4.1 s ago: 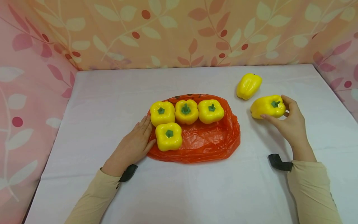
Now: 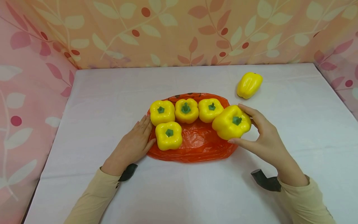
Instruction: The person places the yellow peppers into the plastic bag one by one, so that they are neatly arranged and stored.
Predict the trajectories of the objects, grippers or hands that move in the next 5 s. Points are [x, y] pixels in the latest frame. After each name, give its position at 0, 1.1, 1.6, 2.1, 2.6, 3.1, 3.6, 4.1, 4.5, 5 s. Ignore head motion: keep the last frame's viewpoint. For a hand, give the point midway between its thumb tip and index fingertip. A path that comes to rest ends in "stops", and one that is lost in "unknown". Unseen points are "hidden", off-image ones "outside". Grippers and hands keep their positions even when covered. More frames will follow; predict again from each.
yellow bell pepper: [232, 123] [199, 134] [193, 137] [194, 134] [191, 132] stops
right hand: [233, 124] [199, 136] [193, 138] [195, 136] [194, 134] [194, 135] [196, 133] [201, 130] [208, 122] [217, 113]

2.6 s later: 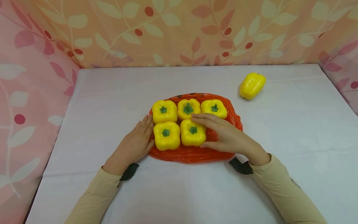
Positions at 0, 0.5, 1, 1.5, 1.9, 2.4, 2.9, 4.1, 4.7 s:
right hand: [196, 134] [197, 135] [198, 133] [203, 130] [211, 122] [220, 113] [233, 102] [266, 75] [263, 74]

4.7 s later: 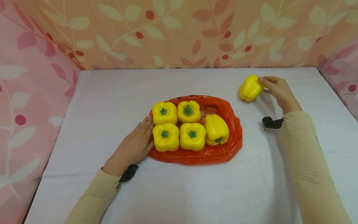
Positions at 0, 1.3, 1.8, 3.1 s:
yellow bell pepper: [252, 88] [249, 93] [247, 90] [219, 101]
right hand: [262, 76] [254, 87] [252, 88] [224, 99]

